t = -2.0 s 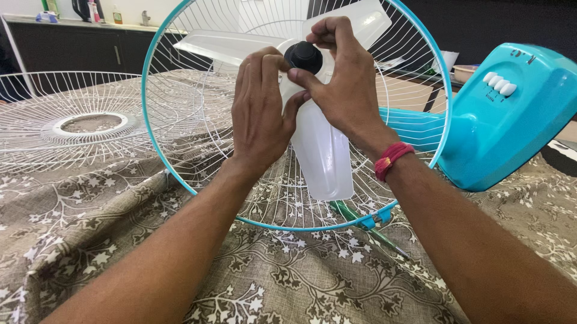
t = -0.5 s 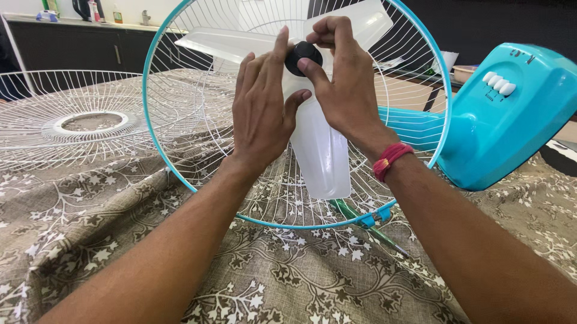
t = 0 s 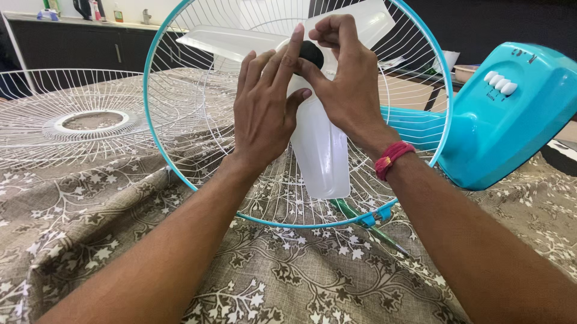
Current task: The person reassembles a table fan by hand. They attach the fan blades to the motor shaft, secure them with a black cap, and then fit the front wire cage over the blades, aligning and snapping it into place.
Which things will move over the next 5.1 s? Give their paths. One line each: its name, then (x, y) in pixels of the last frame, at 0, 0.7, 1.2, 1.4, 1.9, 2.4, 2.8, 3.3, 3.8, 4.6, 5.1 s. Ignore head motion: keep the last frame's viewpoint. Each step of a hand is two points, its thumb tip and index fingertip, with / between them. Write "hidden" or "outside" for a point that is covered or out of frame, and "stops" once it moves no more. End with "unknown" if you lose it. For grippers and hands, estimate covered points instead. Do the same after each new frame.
left hand: (316, 90)/(293, 37) (313, 92)/(296, 37) (315, 91)/(292, 33) (312, 91)/(297, 34) (314, 91)/(297, 36) (316, 101)/(292, 46) (338, 116)/(290, 43) (327, 107)/(305, 42) (297, 100)/(265, 35) (337, 122)/(296, 102) (305, 132)/(268, 100)
right hand: (296, 60)/(318, 34) (302, 63)/(316, 34) (298, 66)/(316, 34) (301, 65)/(316, 34) (299, 62)/(313, 40) (292, 67)/(303, 39) (292, 64)/(311, 46) (289, 60)/(321, 51) (296, 64)/(310, 44) (289, 55)/(319, 52) (293, 56)/(317, 49)

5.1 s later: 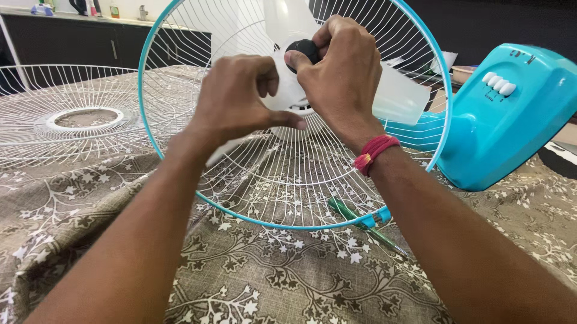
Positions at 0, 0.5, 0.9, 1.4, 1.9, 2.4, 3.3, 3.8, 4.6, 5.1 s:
left hand: (304, 132)/(266, 100) (216, 72)/(217, 72) (327, 121)/(284, 49) (305, 124)/(275, 34) (263, 94)/(217, 55) (262, 85)/(232, 53) (251, 82)/(286, 30) (261, 61)/(281, 22) (315, 100)/(280, 61) (281, 83)/(265, 66)
right hand: (292, 55)/(316, 48) (290, 60)/(310, 45) (288, 54)/(319, 52) (288, 50)/(319, 52) (285, 59)/(315, 51) (284, 51)/(313, 53) (293, 47)/(317, 48) (292, 48)/(319, 53) (287, 40)/(318, 52) (281, 50)/(324, 62)

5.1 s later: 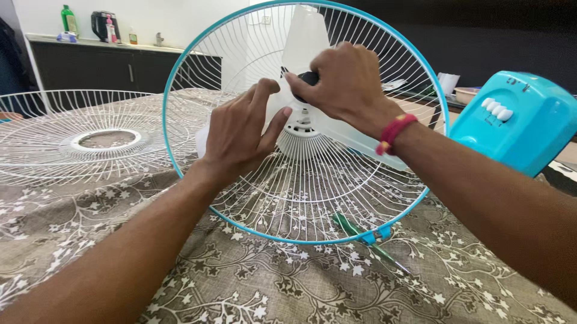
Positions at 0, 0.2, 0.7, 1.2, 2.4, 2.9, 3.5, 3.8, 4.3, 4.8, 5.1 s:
black fan cap: (307, 83) (308, 88) (314, 86) (317, 85) (313, 88) (318, 88) (316, 85) (321, 86) (316, 85) (324, 87) (319, 85)
translucent white three-blade fan rotor: (304, 93) (306, 96) (313, 95) stops
left hand: (289, 109)/(274, 93) (286, 106)/(271, 93) (326, 91)/(306, 71) (326, 86)/(312, 77) (319, 92)/(311, 77) (317, 94)/(311, 77) (329, 96)/(315, 71) (324, 93)/(319, 68) (313, 89)/(316, 65) (319, 93)/(322, 72) (326, 89)/(322, 75)
right hand: (289, 78)/(328, 88) (318, 75)/(344, 89) (367, 125)/(381, 118) (355, 144)/(364, 156) (291, 171)/(292, 197) (375, 101)/(394, 75) (385, 120)/(382, 130) (352, 157)/(355, 170) (333, 132)/(331, 133) (383, 105)/(388, 95) (364, 144)/(371, 155)

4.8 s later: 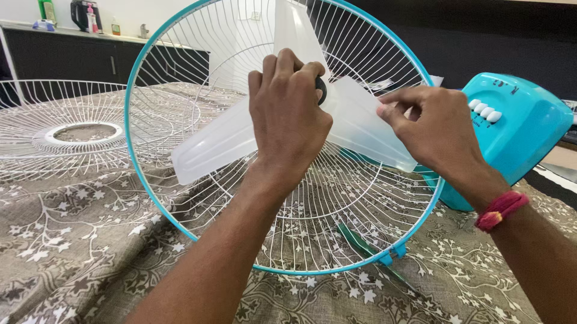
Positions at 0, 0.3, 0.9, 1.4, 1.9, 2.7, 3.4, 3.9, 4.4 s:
left hand: (314, 96)/(318, 73) (323, 92)/(319, 76) (325, 106)/(319, 73) (328, 106)/(309, 76) (315, 94)/(312, 75) (316, 96)/(313, 74) (315, 99)/(318, 80) (321, 91)/(321, 81) (318, 91)/(319, 83)
right hand: (382, 111)/(387, 101) (362, 152)/(368, 164) (317, 177)/(321, 187) (379, 112)/(400, 65) (391, 127)/(400, 119) (288, 200)/(303, 204) (368, 118)/(373, 106) (347, 152)/(357, 162) (312, 168)/(321, 182)

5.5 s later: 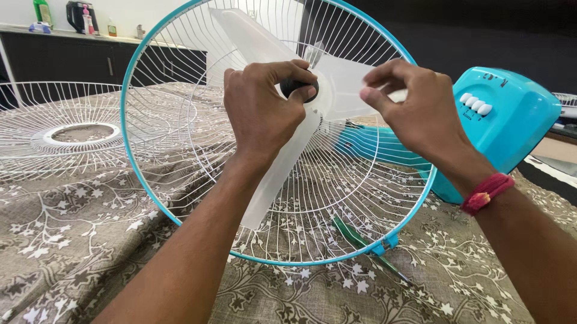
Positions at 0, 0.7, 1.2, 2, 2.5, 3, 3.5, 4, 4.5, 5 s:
left hand: (306, 88)/(313, 82) (309, 94)/(300, 63) (306, 92)/(304, 69) (305, 85)/(300, 64) (323, 99)/(302, 66) (312, 90)/(300, 62) (308, 90)/(304, 71) (302, 88)/(306, 69) stops
right hand: (361, 90)/(367, 82) (364, 132)/(367, 125) (356, 159)/(361, 168) (312, 186)/(328, 201) (345, 109)/(348, 121) (362, 103)/(366, 81) (365, 114)/(367, 101) (359, 133)/(358, 125) (337, 152)/(336, 152) (323, 159)/(325, 154)

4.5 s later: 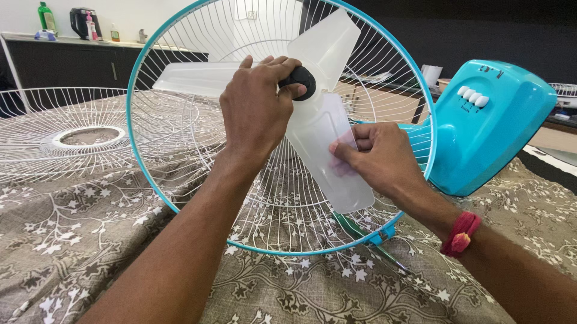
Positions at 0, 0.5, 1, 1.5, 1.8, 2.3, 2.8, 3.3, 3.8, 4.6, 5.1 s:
left hand: (296, 85)/(298, 65) (295, 87)/(299, 65) (296, 84)/(300, 65) (310, 83)/(301, 67) (303, 78)/(308, 64) (313, 83)/(306, 70) (305, 83)/(306, 71) (304, 82)/(308, 72) (303, 85)/(310, 75) (306, 88)/(319, 78) (310, 85)/(303, 64)
right hand: (335, 147)/(335, 147) (322, 154)/(323, 149) (302, 161)/(307, 163) (347, 104)/(352, 124) (341, 79)/(350, 41) (340, 105)/(352, 109) (334, 115)/(347, 123) (328, 124)/(333, 131) (322, 140)/(325, 138) (269, 187)/(278, 197) (354, 86)/(367, 44)

